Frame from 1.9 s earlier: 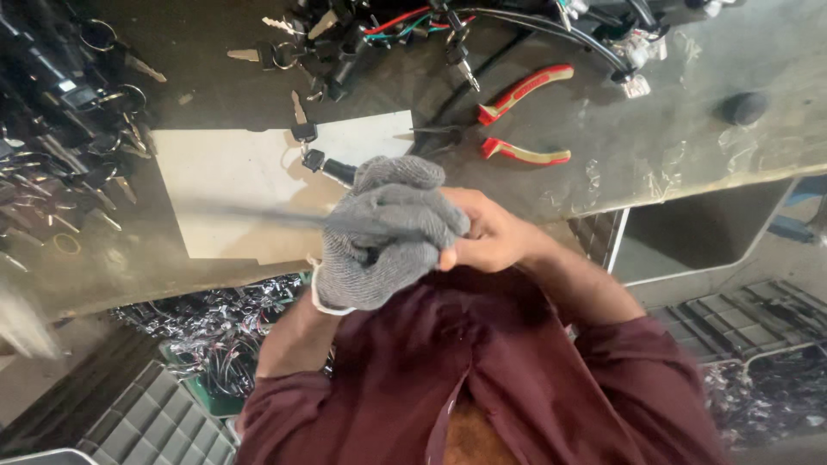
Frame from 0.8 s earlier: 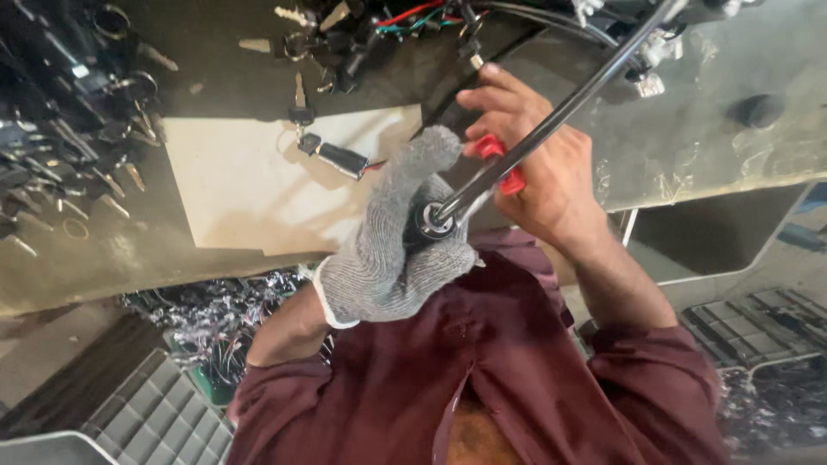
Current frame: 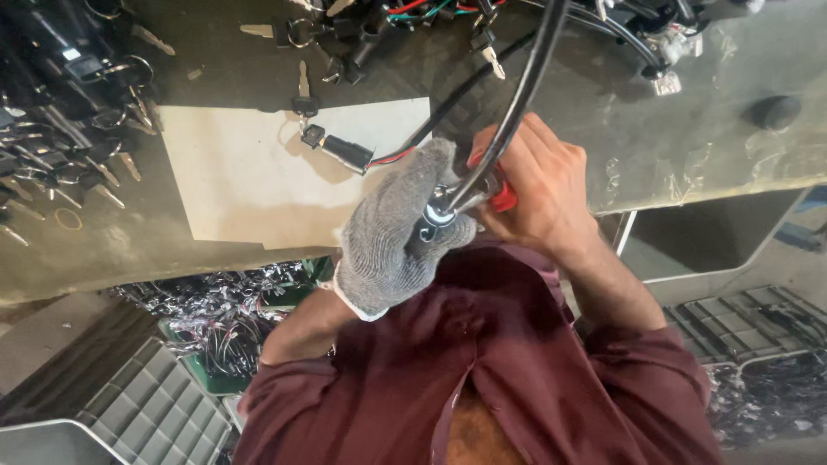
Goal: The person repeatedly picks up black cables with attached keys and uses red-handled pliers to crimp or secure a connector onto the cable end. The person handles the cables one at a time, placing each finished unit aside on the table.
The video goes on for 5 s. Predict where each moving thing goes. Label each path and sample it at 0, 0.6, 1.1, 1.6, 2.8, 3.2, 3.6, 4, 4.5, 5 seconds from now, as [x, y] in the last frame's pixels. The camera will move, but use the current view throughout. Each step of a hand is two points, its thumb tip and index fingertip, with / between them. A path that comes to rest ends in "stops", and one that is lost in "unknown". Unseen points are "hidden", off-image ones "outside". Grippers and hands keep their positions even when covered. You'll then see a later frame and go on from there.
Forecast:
red-handled needle-nose pliers: [498, 190] [502, 188] [501, 201] [503, 162] [530, 145] stops
black key switch with cable: [472, 183] [484, 161] [504, 238] [290, 178] hidden hidden hidden hidden hidden hidden
black key switch with cable: [417, 137] [417, 137] [417, 137] [417, 137] [385, 149] [374, 238] [333, 217] [588, 294] [396, 162] [409, 213]
left hand: [469, 226]/[438, 148] [444, 197]/[427, 153] [473, 293]/[499, 198] [324, 178]/[258, 124] [407, 221]/[415, 221] [334, 169]/[358, 167] [391, 238]/[403, 217] [557, 316]/[563, 295] [423, 183]/[429, 146] [460, 212]/[433, 167]
right hand: [466, 189]/[484, 153] [493, 186]/[507, 164] [461, 201]/[490, 181] [481, 170]/[503, 130] [389, 202]/[363, 192] [380, 259]/[387, 241] [429, 242]/[444, 177] outside [441, 200]/[431, 131] [469, 197]/[465, 154]

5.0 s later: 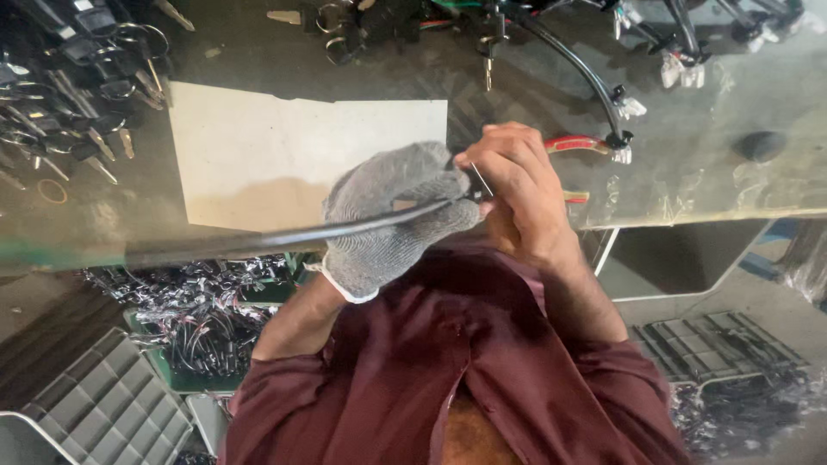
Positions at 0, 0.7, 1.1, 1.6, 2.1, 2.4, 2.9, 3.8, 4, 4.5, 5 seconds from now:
red-handled needle-nose pliers: [558, 152] [558, 152] [558, 152] [558, 152] [558, 152] [558, 152] [558, 152] [495, 176] [506, 189] [495, 187] [506, 200]
black key switch with cable: [413, 213] [416, 172] [425, 176] [456, 167] [450, 190] [474, 177] [460, 140] [481, 211] [477, 201] [478, 187] [483, 187]
left hand: [462, 216]/[440, 169] [457, 201]/[457, 156] [466, 227]/[487, 179] [463, 217]/[477, 184] [437, 215]/[431, 138] [447, 206]/[454, 151] [441, 192]/[446, 141] [449, 244]/[455, 176] [454, 257]/[452, 175] [466, 241]/[443, 159] [448, 213]/[433, 157]
right hand: [473, 202]/[474, 160] [474, 193]/[463, 181] [458, 204]/[434, 181] [458, 207]/[449, 162] [512, 160]/[485, 138] [501, 182]/[481, 163] [474, 148]/[487, 118] [478, 176]/[483, 156] [452, 167]/[499, 162] [454, 175]/[483, 163] [478, 194]/[497, 174]

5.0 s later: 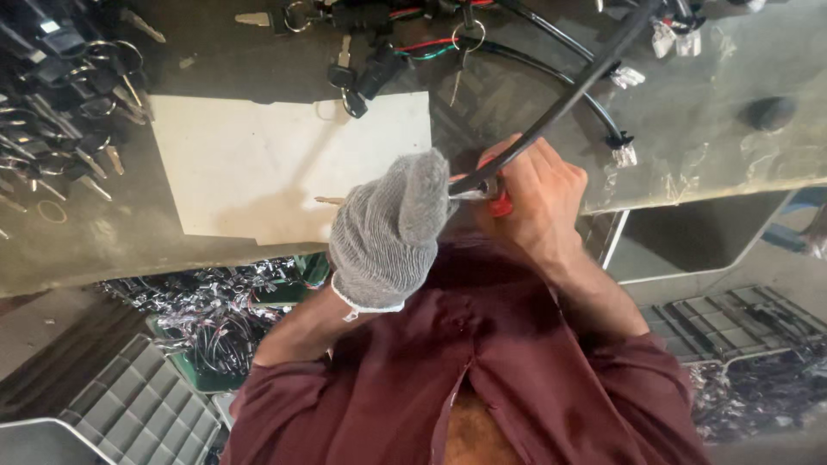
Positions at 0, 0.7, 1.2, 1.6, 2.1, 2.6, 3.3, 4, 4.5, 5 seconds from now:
red-handled needle-nose pliers: [495, 191] [479, 173] [489, 145] stops
black key switch with cable: [486, 45] [486, 45] [486, 45] [494, 164] [415, 218] [360, 222] [478, 222] [394, 182] [395, 173] [397, 206]
left hand: [445, 206]/[422, 151] [453, 219]/[432, 137] [251, 92]/[174, 32] [451, 218]/[450, 178] [436, 174]/[462, 161] [375, 211]/[377, 170] [471, 242]/[468, 214] [438, 200]/[410, 162] [436, 186]/[409, 142] [429, 221]/[429, 179]
right hand: [473, 185]/[491, 163] [465, 173]/[482, 150] [489, 77]/[504, 46] [533, 144]/[560, 129] [418, 277]/[404, 261] [415, 218]/[430, 185] [792, 222]/outside [448, 174]/[445, 137] [448, 182]/[457, 135] [446, 207]/[438, 162]

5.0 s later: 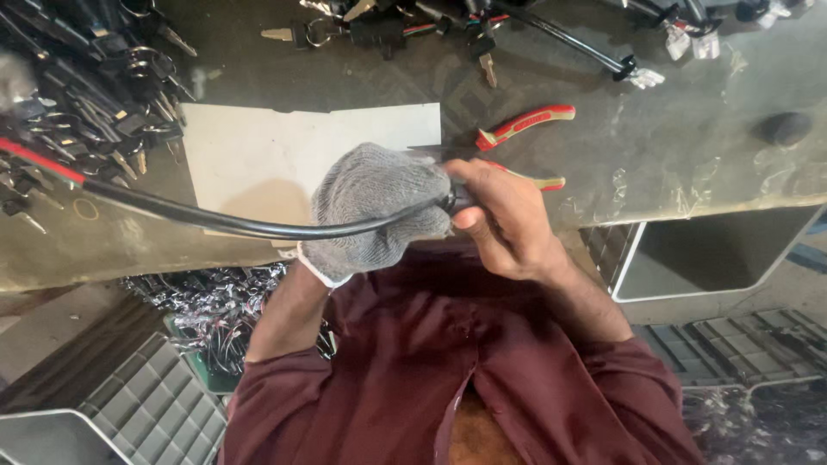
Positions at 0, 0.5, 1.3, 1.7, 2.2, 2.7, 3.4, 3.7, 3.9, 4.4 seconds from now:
red-handled needle-nose pliers: [498, 149] [498, 149] [498, 149] [498, 149] [498, 149] [498, 149] [496, 153] [608, 135] [493, 177] [490, 174]
black key switch with cable: [407, 213] [403, 195] [419, 190] [419, 214] [474, 175] [485, 187] [419, 164] [474, 170] [473, 200] [473, 183]
left hand: [439, 228]/[439, 188] [440, 208]/[424, 174] [468, 240]/[480, 179] [463, 253]/[471, 232] [470, 217]/[478, 142] [456, 193]/[466, 171] [398, 202]/[406, 171] [418, 213]/[450, 178] [450, 246]/[458, 201] [459, 256]/[447, 167]
right hand: [455, 215]/[448, 171] [451, 206]/[450, 165] [459, 212]/[433, 187] [465, 252]/[425, 194] [488, 228]/[524, 177] [508, 187]/[493, 173] [479, 198]/[515, 127] [569, 153]/[569, 114] [479, 179]/[482, 160] [462, 178]/[484, 157]

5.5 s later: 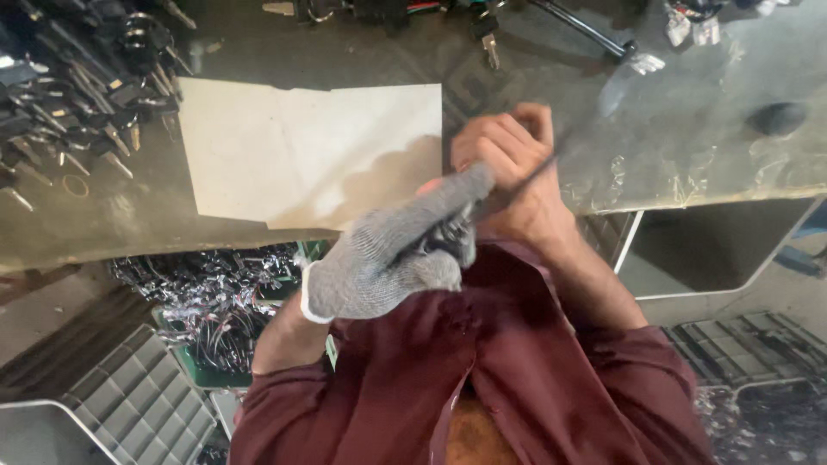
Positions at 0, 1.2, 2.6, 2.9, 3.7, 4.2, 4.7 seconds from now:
black key switch with cable: hidden hidden [384, 239] [494, 321] [387, 162] [399, 203] [402, 197]
left hand: [455, 255]/[460, 168] [349, 98]/[282, 18] [347, 260]/[385, 227] [508, 325]/[513, 296] [396, 186]/[409, 162] [439, 204]/[409, 163] [433, 209]/[420, 154]
right hand: [460, 190]/[475, 160] outside [415, 256]/[419, 218] [555, 358]/[497, 349] [427, 188]/[408, 143] [446, 197]/[446, 151] [445, 197]/[447, 154]

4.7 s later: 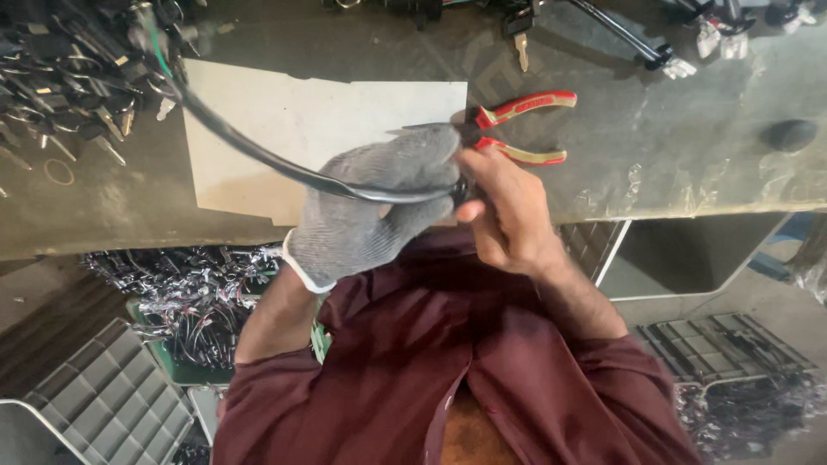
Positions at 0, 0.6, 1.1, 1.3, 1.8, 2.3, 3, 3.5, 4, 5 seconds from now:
red-handled needle-nose pliers: [495, 130] [495, 130] [495, 130] [495, 130] [505, 119] [497, 182] [499, 191] [487, 199] [492, 199] [515, 126]
black key switch with cable: [413, 196] [434, 159] [436, 194] [425, 172] [435, 163] [477, 192] [480, 176] [488, 160] [495, 214] [207, 38]
left hand: [444, 210]/[434, 153] [472, 227]/[484, 171] [463, 252]/[473, 237] [444, 223]/[452, 175] [429, 200]/[437, 172] [437, 204]/[455, 157] [464, 213]/[439, 143] [430, 184]/[436, 137] [467, 268]/[485, 177] [378, 79]/outside
right hand: [458, 199]/[462, 154] [468, 206]/[439, 174] [457, 235]/[443, 211] [448, 227]/[464, 163] [472, 144]/[512, 94] [457, 168]/[500, 151] [469, 174]/[496, 162] [471, 197]/[483, 168] [433, 176]/[481, 169] unknown

